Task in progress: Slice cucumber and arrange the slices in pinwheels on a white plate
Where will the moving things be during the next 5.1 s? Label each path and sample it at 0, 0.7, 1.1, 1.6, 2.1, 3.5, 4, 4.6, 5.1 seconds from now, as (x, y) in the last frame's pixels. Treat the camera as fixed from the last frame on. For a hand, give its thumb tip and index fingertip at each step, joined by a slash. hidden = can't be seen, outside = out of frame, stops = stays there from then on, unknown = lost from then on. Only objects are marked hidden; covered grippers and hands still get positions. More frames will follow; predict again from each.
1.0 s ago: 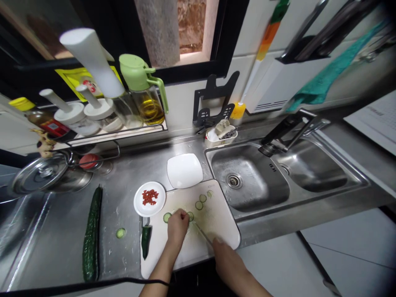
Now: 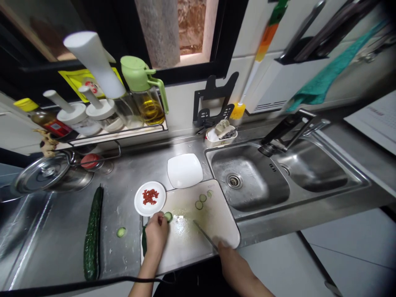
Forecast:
black-handled kitchen knife: (210, 239) (211, 240) (210, 240) (210, 240) (211, 239) (203, 231) (207, 235) (208, 235) (213, 239)
thin cucumber slice: (199, 205) (199, 205) (201, 205) (200, 206) (195, 211) (190, 215) (190, 214) (168, 217) (168, 217)
left hand: (163, 217)/(165, 217) (197, 206)/(198, 203) (197, 207)/(198, 203) (198, 205)/(199, 205) (190, 211)/(193, 209) (184, 213)/(187, 215) (185, 214)/(187, 215) (162, 218)/(165, 219) (162, 219)/(164, 216)
right hand: (230, 258)/(216, 241) (228, 256)/(217, 245) (229, 257)/(218, 245) (229, 254)/(218, 242) (232, 255)/(218, 244) (221, 241)/(210, 231) (228, 252)/(212, 232) (230, 252)/(215, 235) (225, 250)/(214, 236)

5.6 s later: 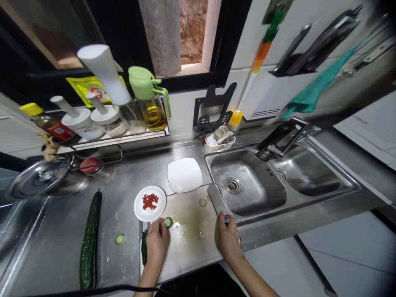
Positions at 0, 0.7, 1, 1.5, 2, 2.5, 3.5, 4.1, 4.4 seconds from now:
white square plate: (185, 175) (185, 175) (185, 175) (184, 174) (188, 188) (191, 213) stops
thin cucumber slice: (168, 222) (168, 222) (168, 222) (168, 222) (168, 222) (168, 222) (167, 221) (180, 219) (185, 218)
left hand: (163, 225)/(164, 220) (164, 222)/(165, 216) (173, 200)/(169, 193) (176, 188)/(172, 187) (175, 206)/(173, 206) (177, 232)/(176, 232) (162, 225)/(164, 227) (178, 223)/(176, 225) (185, 219)/(183, 220)
right hand: (225, 228)/(221, 213) (217, 217)/(216, 208) (204, 189)/(205, 185) (203, 179)/(201, 175) (206, 197)/(206, 188) (210, 225)/(210, 210) (209, 223)/(210, 210) (192, 221)/(185, 211) (189, 217)/(187, 219)

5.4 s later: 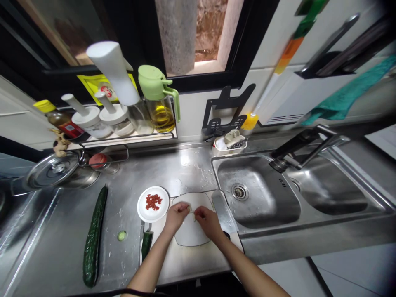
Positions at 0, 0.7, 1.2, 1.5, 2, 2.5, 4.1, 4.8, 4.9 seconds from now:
thin cucumber slice: (168, 224) (168, 224) (168, 224) (168, 224) (168, 224) (168, 224) (190, 220) (190, 209) (191, 205)
thin cucumber slice: (192, 211) (190, 199) stops
left hand: (189, 209)/(190, 208) (187, 196)/(188, 194) (187, 198)/(190, 196) (187, 199)/(190, 195) (182, 201)/(185, 197) (166, 226)/(165, 219) (188, 212)/(193, 224) (187, 210)/(186, 209) (186, 207)/(186, 206)
right hand: (198, 215)/(195, 216) (196, 203)/(192, 205) (196, 208)/(191, 206) (196, 210)/(190, 207) (198, 212)/(192, 207) (203, 225)/(196, 221) (191, 222)/(191, 224) (197, 206)/(196, 205) (197, 202)/(196, 202)

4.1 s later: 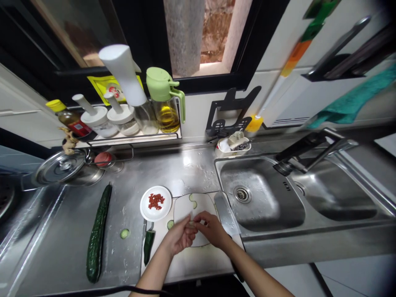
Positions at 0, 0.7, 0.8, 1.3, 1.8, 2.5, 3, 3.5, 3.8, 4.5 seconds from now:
thin cucumber slice: (192, 221) (192, 209) (193, 206) (194, 202) stops
thin cucumber slice: (170, 224) (170, 224) (170, 224) (170, 224) (170, 224) (170, 224) (170, 224) (171, 225) (171, 225) (185, 226)
left hand: (191, 213)/(195, 225) (190, 210)/(188, 210) (188, 207)/(188, 207) (188, 203)/(189, 202) (188, 203)/(189, 202) (188, 204)/(191, 205) (167, 227)/(168, 223) (167, 228)/(169, 223) (166, 225)/(169, 227) (182, 227)/(181, 229)
right hand: (193, 223)/(193, 224) (200, 207)/(198, 206) (200, 203)/(198, 203) (198, 197)/(196, 198) (196, 196)/(197, 199) (198, 198)/(197, 199) (206, 221)/(203, 223) (206, 231)/(202, 234) (204, 232)/(201, 234) (190, 226)/(185, 224)

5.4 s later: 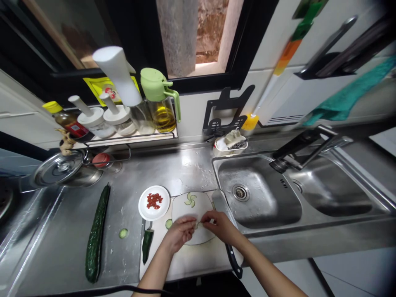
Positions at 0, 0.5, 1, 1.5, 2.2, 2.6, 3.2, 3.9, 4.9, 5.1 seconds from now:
thin cucumber slice: (198, 223) (206, 215) (206, 214) stops
left hand: (195, 223)/(194, 219) (200, 217)/(201, 218) (200, 215)/(202, 216) (200, 216)/(203, 216) (199, 216)/(203, 216) (167, 224)/(166, 218) (165, 226)/(167, 221) (165, 226)/(167, 221) (167, 224)/(167, 227) (166, 224)/(167, 226)
right hand: (205, 223)/(202, 224) (214, 212)/(210, 213) (212, 209)/(210, 213) (216, 222)/(210, 212) (215, 224)/(210, 212) (212, 227)/(207, 219) (208, 232)/(203, 223) (208, 233)/(203, 223) (206, 232)/(202, 228) (207, 232)/(202, 229)

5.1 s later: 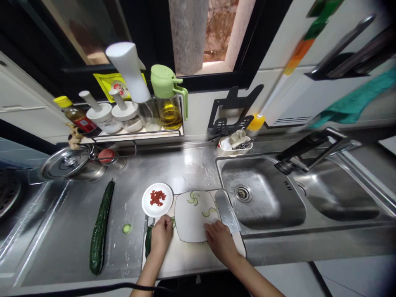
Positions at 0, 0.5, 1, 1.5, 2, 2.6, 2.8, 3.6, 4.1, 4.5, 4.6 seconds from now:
thin cucumber slice: (173, 221) (172, 221) (189, 226) (203, 230) (209, 222) (210, 213) stops
left hand: (169, 221)/(170, 224) (168, 222)/(170, 224) (187, 224)/(187, 225) (199, 217)/(201, 227) (207, 218)/(204, 217) (205, 209)/(207, 211) (205, 207)/(208, 210) (206, 207)/(207, 208) (205, 206)/(206, 207) (204, 208)/(206, 210) (202, 209)/(204, 210)
right hand: (209, 231)/(205, 227) (208, 231)/(204, 228) (199, 226)/(195, 221) (204, 230)/(204, 234) (215, 228)/(213, 226) (215, 220)/(211, 221) stops

